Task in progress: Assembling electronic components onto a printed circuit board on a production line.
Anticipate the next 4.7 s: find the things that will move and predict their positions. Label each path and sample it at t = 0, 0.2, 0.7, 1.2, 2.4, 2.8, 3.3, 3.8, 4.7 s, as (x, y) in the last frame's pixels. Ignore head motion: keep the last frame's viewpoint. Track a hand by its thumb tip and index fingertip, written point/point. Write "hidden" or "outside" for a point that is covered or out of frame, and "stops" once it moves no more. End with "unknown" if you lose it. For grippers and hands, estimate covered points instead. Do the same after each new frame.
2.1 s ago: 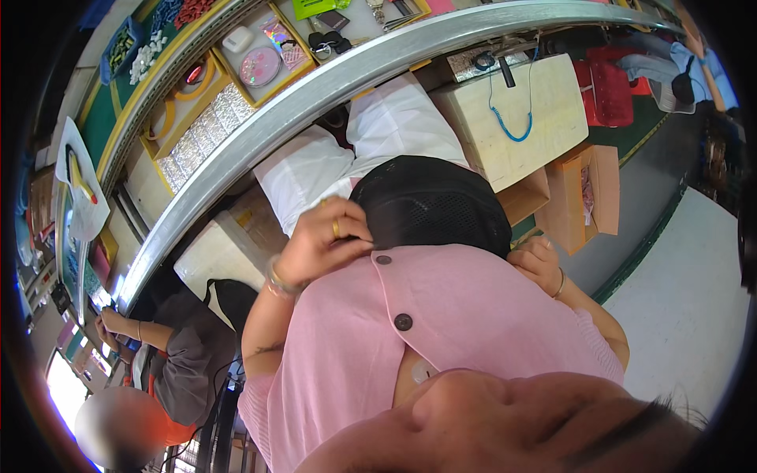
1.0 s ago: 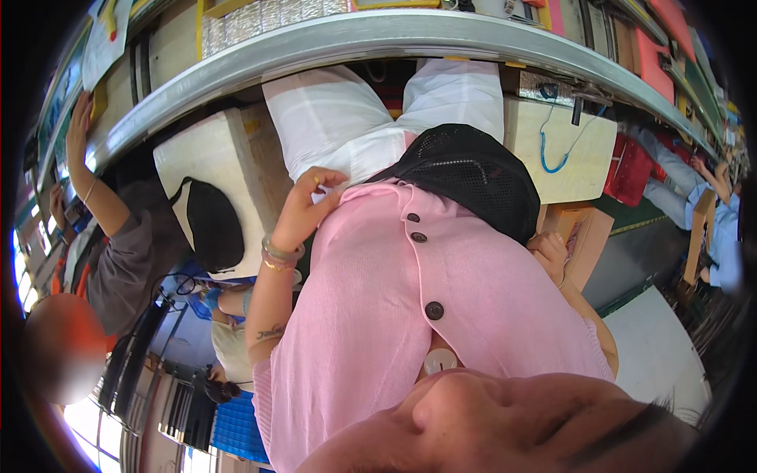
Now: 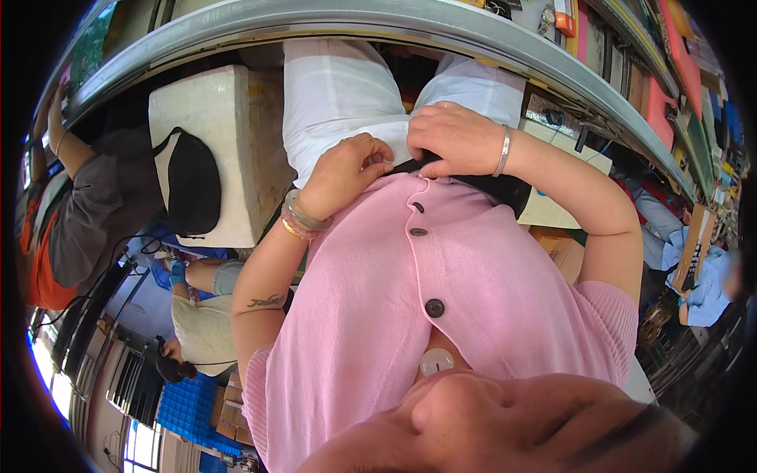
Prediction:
left hand: (384, 167)/(382, 160) (389, 163)/(390, 157) (402, 145)/(400, 140) (318, 188)/(317, 181) (294, 155)/(290, 154) (383, 137)/(379, 119) (388, 102)/(399, 82) (406, 138)/(434, 126) (289, 278)/(290, 266)
right hand: (430, 174)/(427, 158) (430, 175)/(426, 154) (424, 216)/(430, 190) (393, 129)/(405, 115) (423, 166)/(419, 138) (504, 170)/(526, 143) (462, 134)/(486, 123) (518, 255)/(535, 260) (512, 269)/(515, 262)

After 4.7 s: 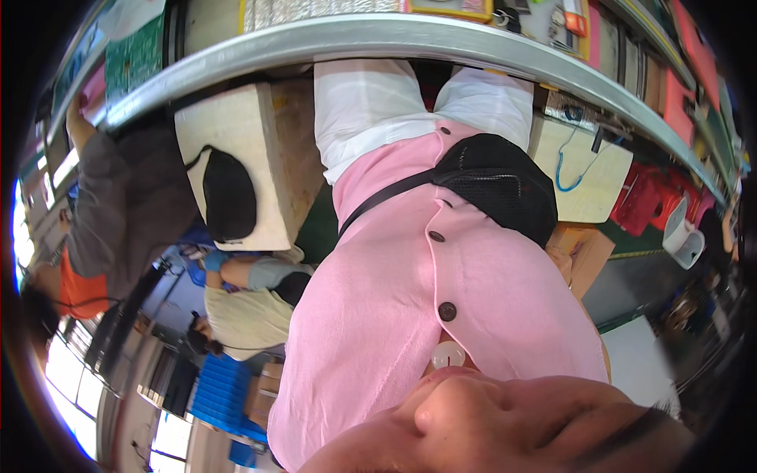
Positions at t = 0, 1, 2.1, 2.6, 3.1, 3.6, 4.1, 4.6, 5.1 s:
blue anti-static strap with cord: (572, 112) (572, 112) hidden (651, 166) (460, 15) (461, 6) outside (595, 25) (594, 66)
left hand: (321, 275)/(322, 264) (331, 221)/(331, 215) (435, 97)/(441, 93) (566, 129)/(584, 106) (456, 47)/(462, 27) (444, 30)/(449, 9) (524, 7)/(527, 14) (578, 20)/(593, 16) (478, 61)/(493, 46)
right hand: (530, 266)/(533, 260) (556, 211)/(561, 216) (559, 127)/(563, 127) (640, 214)/(633, 190) (481, 50)/(452, 58) outside unknown

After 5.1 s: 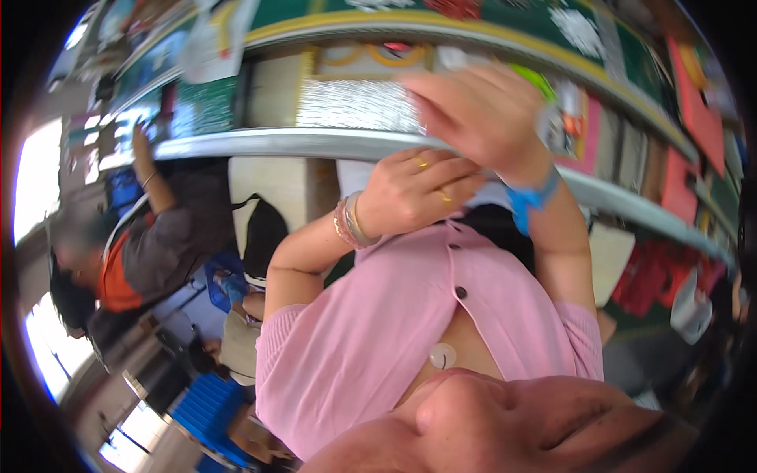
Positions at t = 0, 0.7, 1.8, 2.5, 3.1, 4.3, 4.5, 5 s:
green printed circuit board: (205, 105) (219, 100) (459, 91) stops
blue anti-static strap with cord: (531, 196) (558, 244) (571, 69) (581, 101) (588, 124) (569, 145) (571, 163) (573, 216)
left hand: (460, 185)/(468, 176) (210, 116)/(205, 111) (481, 4)/outside (466, 7)/(463, 2) (474, 36)/(478, 36) (551, 162)/(570, 142) (544, 140)/(554, 118) (373, 148)/(380, 142)
right hand: (440, 77)/(421, 67) (511, 146)/(508, 135) outside (525, 23)/(524, 19) (523, 36)/(520, 30) (470, 32)/(467, 26) (431, 80)/(431, 67) (524, 130)/(523, 126)

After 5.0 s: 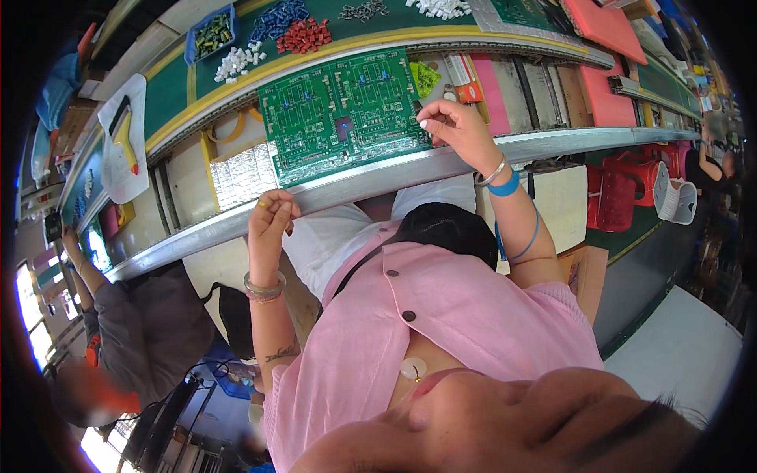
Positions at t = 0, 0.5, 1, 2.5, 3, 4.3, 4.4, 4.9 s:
blue anti-static strap with cord: (504, 186) (490, 185) (491, 168) (477, 154) (465, 229) (456, 239) (457, 240) (441, 234)
small red component: hidden hidden hidden (305, 198) (296, 181) hidden hidden hidden
left hand: (287, 202)/(292, 195) (302, 197)/(304, 180) (307, 207)/(309, 201) (309, 205)/(305, 187) (295, 186)/(294, 170) (360, 232)/(369, 230) (362, 229)/(372, 227) (353, 225)/(363, 218)
right hand: (420, 125)/(419, 121) (409, 125)/(401, 125) (401, 119)/(400, 115) (387, 123)/(383, 115) (393, 208)/(391, 201) (371, 241)/(365, 232) (373, 240)/(366, 231) (361, 231)/(355, 225)

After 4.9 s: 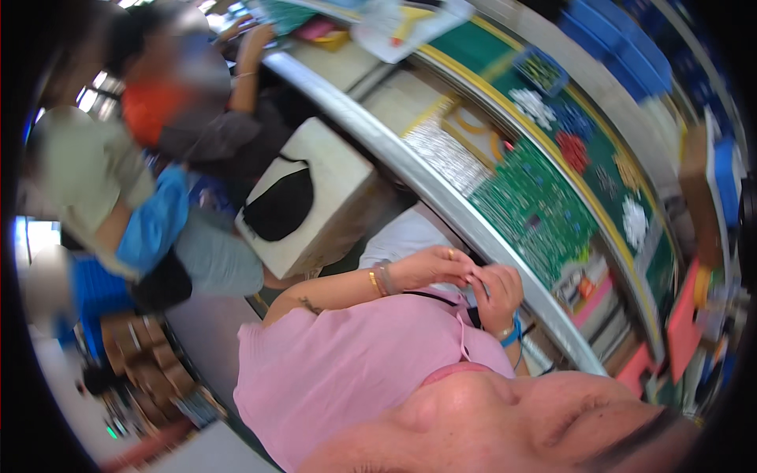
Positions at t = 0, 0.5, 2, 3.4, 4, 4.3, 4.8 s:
blue anti-static strap with cord: (511, 333) (517, 323) (563, 334) (585, 310) stops
left hand: (467, 267)/(475, 271) (497, 178)/(501, 175) (511, 167)/(518, 159) (494, 189)/(502, 184) stops
right hand: (470, 277)/(476, 270) (488, 261)/(496, 246) (549, 268)/(551, 258) (573, 234)/(579, 224) (579, 232)/(584, 221) unknown

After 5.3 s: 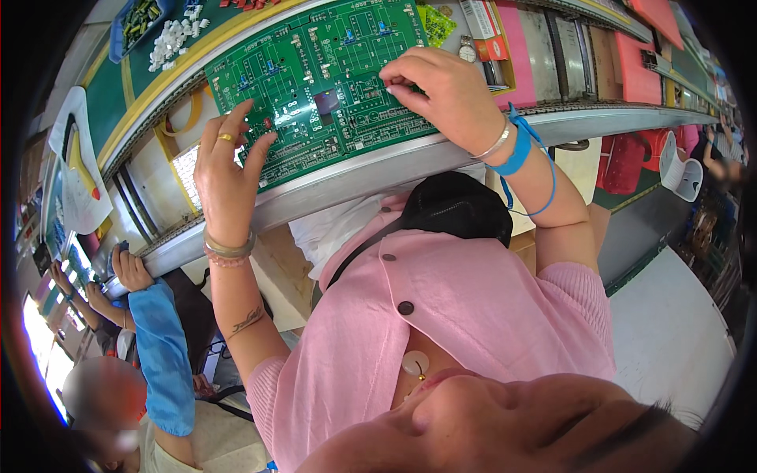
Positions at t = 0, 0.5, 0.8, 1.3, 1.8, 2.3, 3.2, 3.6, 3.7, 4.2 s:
blue anti-static strap with cord: (516, 148) (513, 141) (515, 134) outside outside (552, 108) (511, 125) (505, 129) (503, 130) (526, 147)
small tan component: hidden hidden hidden hidden outside (378, 21) (381, 74) (377, 76) (377, 76) hidden
small bunch of blue components: hidden hidden hidden hidden hidden outside (263, 28) (288, 62) (293, 70) (327, 98)
left hand: (271, 137)/(254, 106) (252, 156)/(230, 134) (248, 152)/(228, 145) (269, 153)/(245, 143) (206, 84)/(199, 78) outside (250, 7)/outside (285, 76)/(285, 42) (290, 85)/(291, 52) (323, 110)/(326, 82)
right hand: (398, 87)/(393, 75) (394, 86)/(390, 77) (393, 85)/(388, 77) outside outside (395, 22)/(396, 12) (389, 79)/(394, 74) (387, 79)/(391, 76) (385, 79)/(391, 76) (393, 84)/(399, 73)

